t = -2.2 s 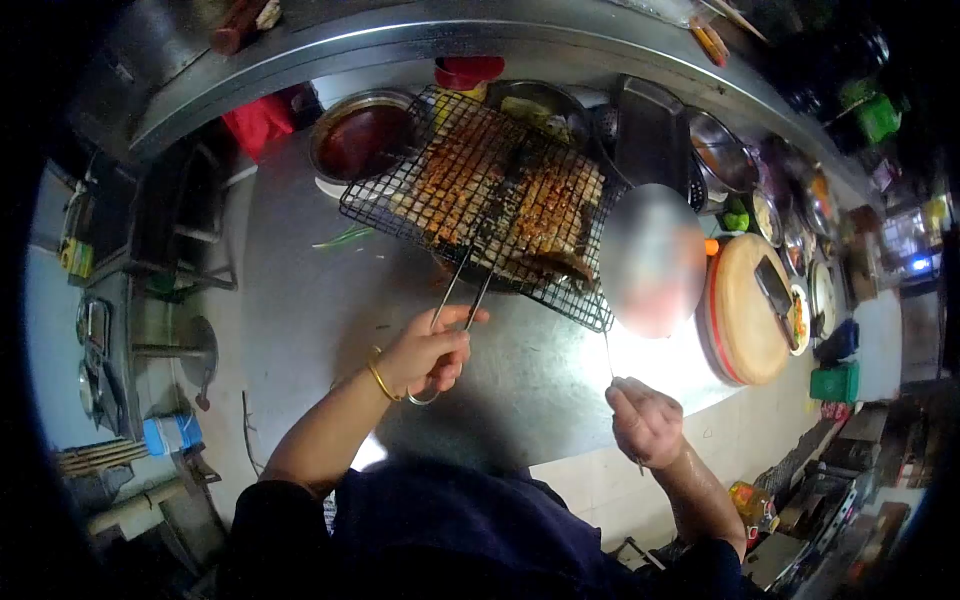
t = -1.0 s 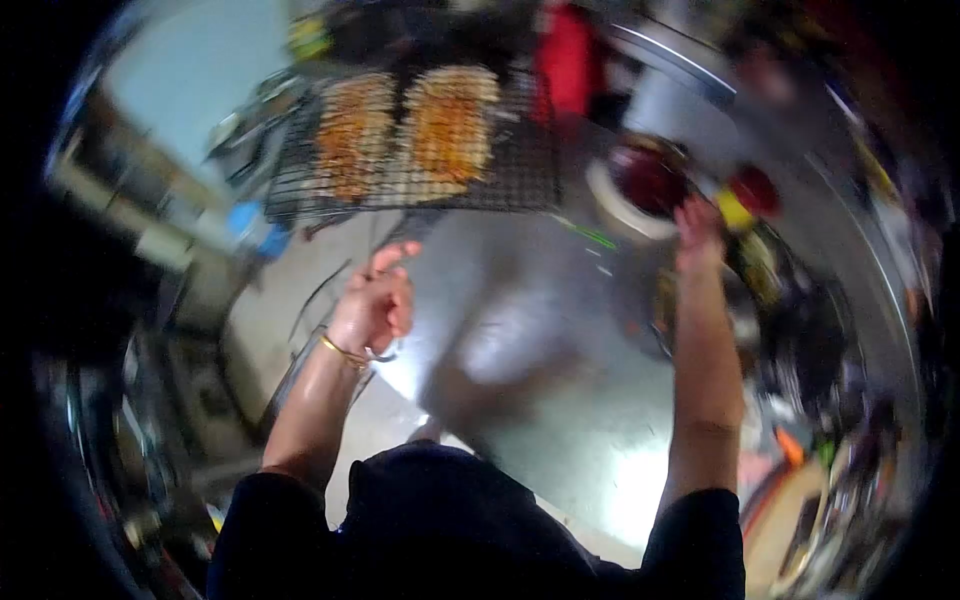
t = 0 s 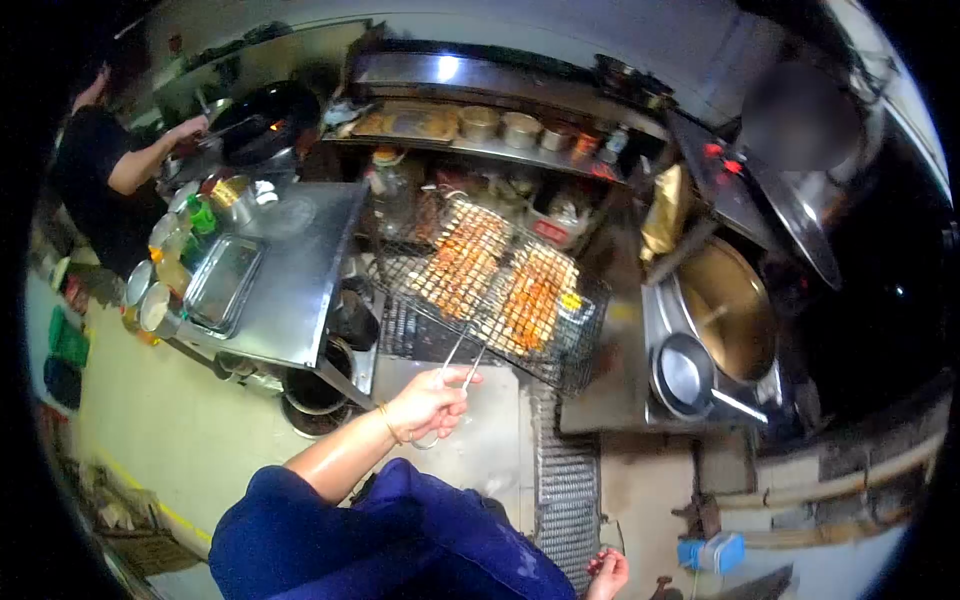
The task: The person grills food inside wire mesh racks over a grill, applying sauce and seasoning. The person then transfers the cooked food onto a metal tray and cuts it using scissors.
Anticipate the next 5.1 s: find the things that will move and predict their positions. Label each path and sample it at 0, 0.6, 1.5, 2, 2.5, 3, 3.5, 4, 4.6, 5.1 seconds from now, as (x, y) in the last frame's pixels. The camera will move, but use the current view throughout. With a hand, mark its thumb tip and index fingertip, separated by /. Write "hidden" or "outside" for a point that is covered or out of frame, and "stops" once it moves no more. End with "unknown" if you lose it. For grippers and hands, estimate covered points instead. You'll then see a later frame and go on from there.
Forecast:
wire mesh rack with fish: (498, 282) (362, 148) (394, 115) (391, 124) (393, 125) (363, 97) (370, 104) (395, 116) (387, 119) (381, 118)
left hand: (466, 398)/(480, 381) (391, 220)/(387, 213) (399, 137)/(407, 140) (399, 140)/(406, 143) (405, 147)/(407, 145) (387, 130)/(382, 132) (369, 137)/(357, 128) (377, 149)/(367, 132) (369, 154)/(363, 142) (370, 149)/(362, 139)
right hand: (610, 554)/(604, 555) (553, 198)/(550, 189) (450, 95)/(446, 100) (400, 91)/(397, 96) (404, 86)/(398, 90) (544, 108)/(547, 112) (545, 145)/(547, 142) (531, 116)/(527, 117) (403, 81)/(398, 85) (401, 82)/(396, 84)

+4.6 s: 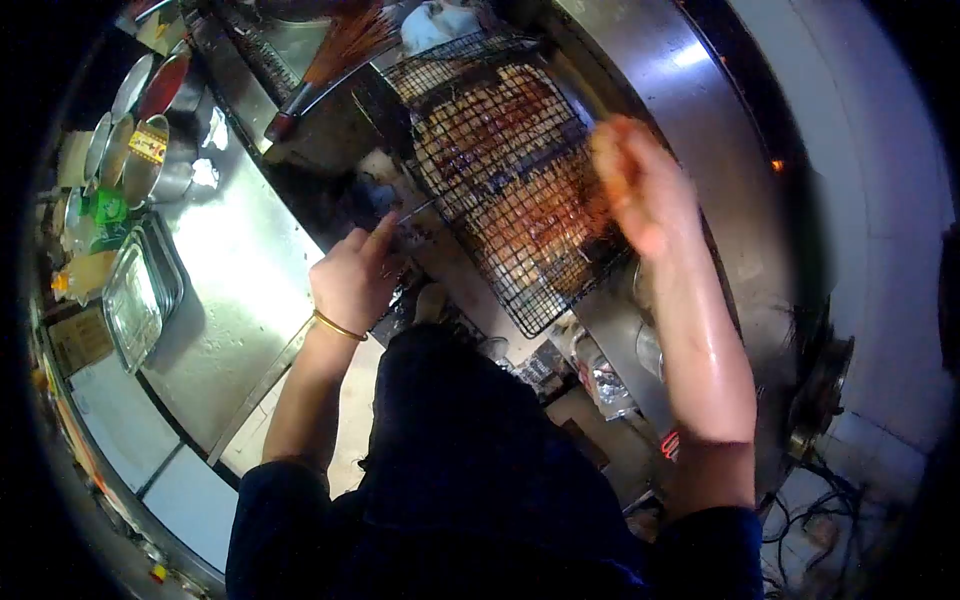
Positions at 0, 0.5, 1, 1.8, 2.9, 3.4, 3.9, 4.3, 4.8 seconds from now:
wire mesh rack with fish: (502, 177) (488, 170) (504, 58) (507, 146) (514, 158) (516, 168) (553, 172) (756, 94) (753, 64)
left hand: (387, 259)/(394, 217) (388, 263)/(389, 219) (374, 320)/(361, 262) (413, 366)/(448, 321) (386, 260)/(387, 202) (383, 275)/(384, 219) (392, 335)/(372, 278) (693, 169)/(681, 82) (716, 78)/(721, 38)
right hand: (624, 130)/(607, 122) (624, 108)/(612, 98) (729, 386)/(733, 380) (640, 296)/(644, 269) (606, 70)/(581, 74) (733, 145)/(733, 142) (695, 357)/(711, 349) (708, 342)/(714, 355) (761, 298)/(763, 316)

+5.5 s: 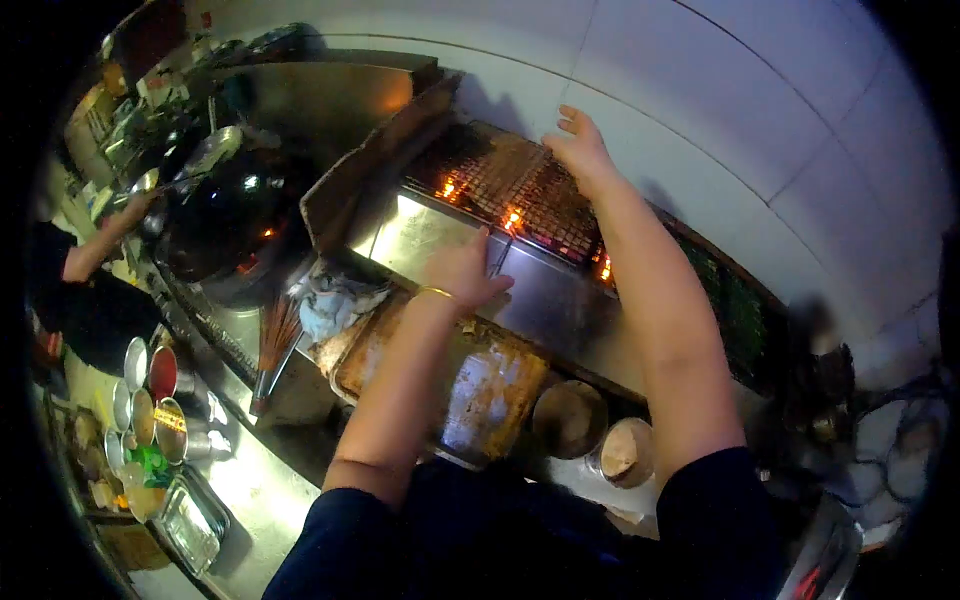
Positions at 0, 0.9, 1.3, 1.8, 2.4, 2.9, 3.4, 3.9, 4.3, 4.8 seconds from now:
wire mesh rack with fish: (525, 192) (559, 205) stops
wire mesh rack with green chives: (727, 307) (727, 307) (720, 316) (714, 315) (703, 307) (697, 306) (707, 310) (790, 205) (721, 318) (715, 311)
basting brush: hidden (855, 374) (848, 359) (863, 329) (773, 270) (744, 309) (768, 269) (884, 343) (841, 328) (771, 294)
left hand: (499, 277)/(482, 233) (652, 409)/(648, 404) (708, 409)/(703, 399) (710, 400)/(723, 395) (714, 400)/(717, 396) (707, 397)/(711, 401) (718, 399)/(724, 395) (757, 375)/(748, 328) (698, 407)/(691, 378) (711, 408)/(715, 405)
right hand: (548, 138)/(563, 114) (857, 376)/(858, 376) (853, 359)/(857, 359) (875, 340)/(869, 335) (795, 265)/(790, 273) (765, 291)/(762, 300) (793, 272)/(788, 278) (890, 367)/(887, 363) (866, 332)/(858, 328) (787, 281)/(786, 289)

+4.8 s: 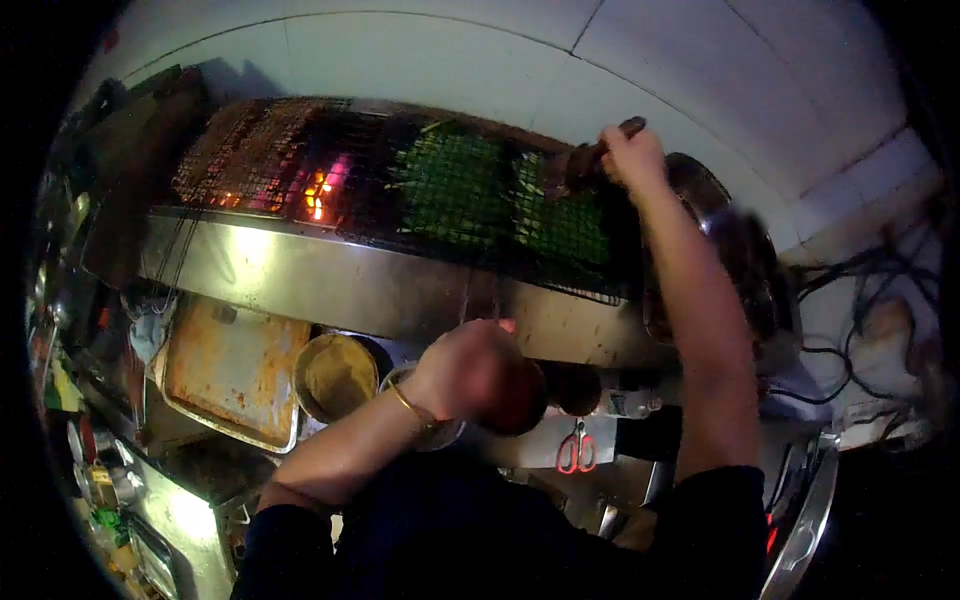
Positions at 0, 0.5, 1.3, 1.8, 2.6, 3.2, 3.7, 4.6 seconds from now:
basting brush: (588, 159) (550, 187) (507, 129) (462, 157) (582, 132) (759, 274) (596, 186) (700, 376)
left hand: (487, 344)/(505, 335) (504, 370)/(514, 356) (471, 324)/(507, 335) (482, 318)/(512, 330) (484, 311)/(512, 311) (469, 421)/(468, 409) (711, 18)/(693, 29) (487, 415)/(496, 368)
right hand: (609, 136)/(614, 147) (575, 212)/(570, 201) (521, 110)/(522, 113) (473, 135)/(473, 141) (583, 120)/(591, 118) (780, 281)/(767, 262) (648, 193)/(634, 194) (725, 416)/(720, 398)

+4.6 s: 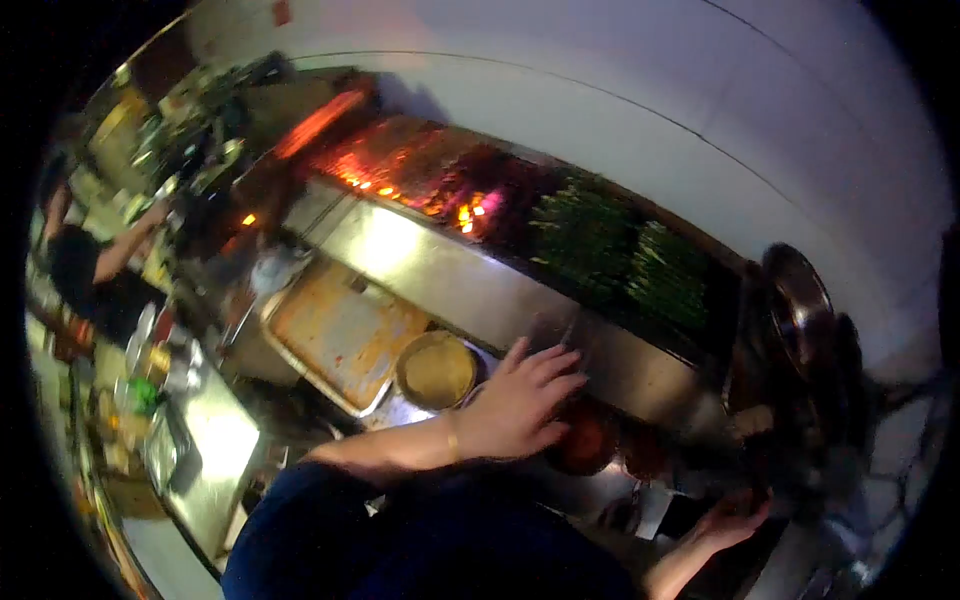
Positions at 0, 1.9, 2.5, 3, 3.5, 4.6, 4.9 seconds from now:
wire mesh rack with fish: (405, 165) (406, 164) (329, 43) (411, 151) (408, 162) (418, 164) (418, 164)
basting brush: (758, 457) (736, 424) (717, 407) (721, 407) (711, 392) (692, 287) (673, 281)
left hand: (561, 421)/(582, 380) (342, 225)/(331, 195) (304, 160)/(314, 168) (344, 219)/(371, 218) (337, 208)/(373, 218) (509, 415)/(514, 397) (509, 416)/(509, 405)
right hand: (769, 502)/(770, 484) (757, 472)/(758, 452) (727, 452)/(743, 439) (725, 449)/(745, 448) (712, 438)/(737, 424) (693, 323)/(700, 302) (700, 272)/(695, 262)

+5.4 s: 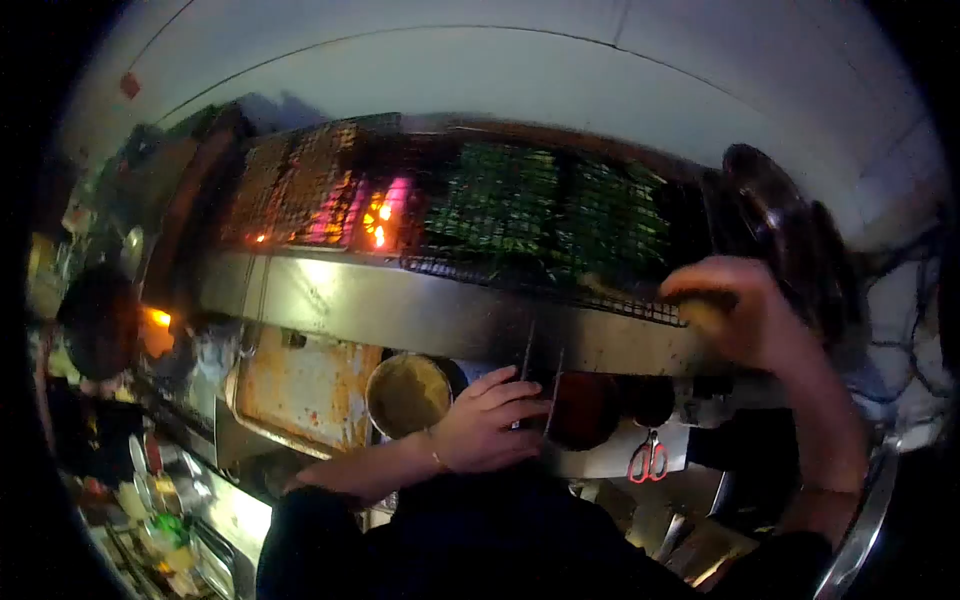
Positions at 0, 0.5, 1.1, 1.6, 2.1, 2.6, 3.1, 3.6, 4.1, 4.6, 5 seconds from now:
wire mesh rack with green chives: (547, 217) (542, 230) (538, 215) (530, 219) (553, 216) (568, 254) (566, 241) (595, 236) (591, 234) (558, 230) (546, 254)
basting brush: (653, 297) (495, 190) (568, 195) (560, 210) (609, 223) (618, 305) (647, 316) (864, 236) (843, 259) (623, 230) (609, 288)
left hand: (529, 449)/(536, 436) (534, 454)/(549, 447) (777, 23)/(768, 40) (772, 39)/(759, 66) outside (773, 206)/(753, 211) (790, 177)/(771, 195) (736, 37)/(717, 62) (740, 14)/(715, 35) (806, 118)/(776, 137) (761, 227)/(740, 221)
right hand: (673, 291)/(661, 268) (528, 199)/(523, 186) (643, 208)/(637, 207) (622, 175)/(619, 186) (629, 239)/(629, 215) (633, 339)/(630, 313) (669, 360)/(663, 336) (875, 240)/(878, 232) (848, 266)/(851, 254) (647, 276)/(642, 248) (630, 323)/(627, 295)

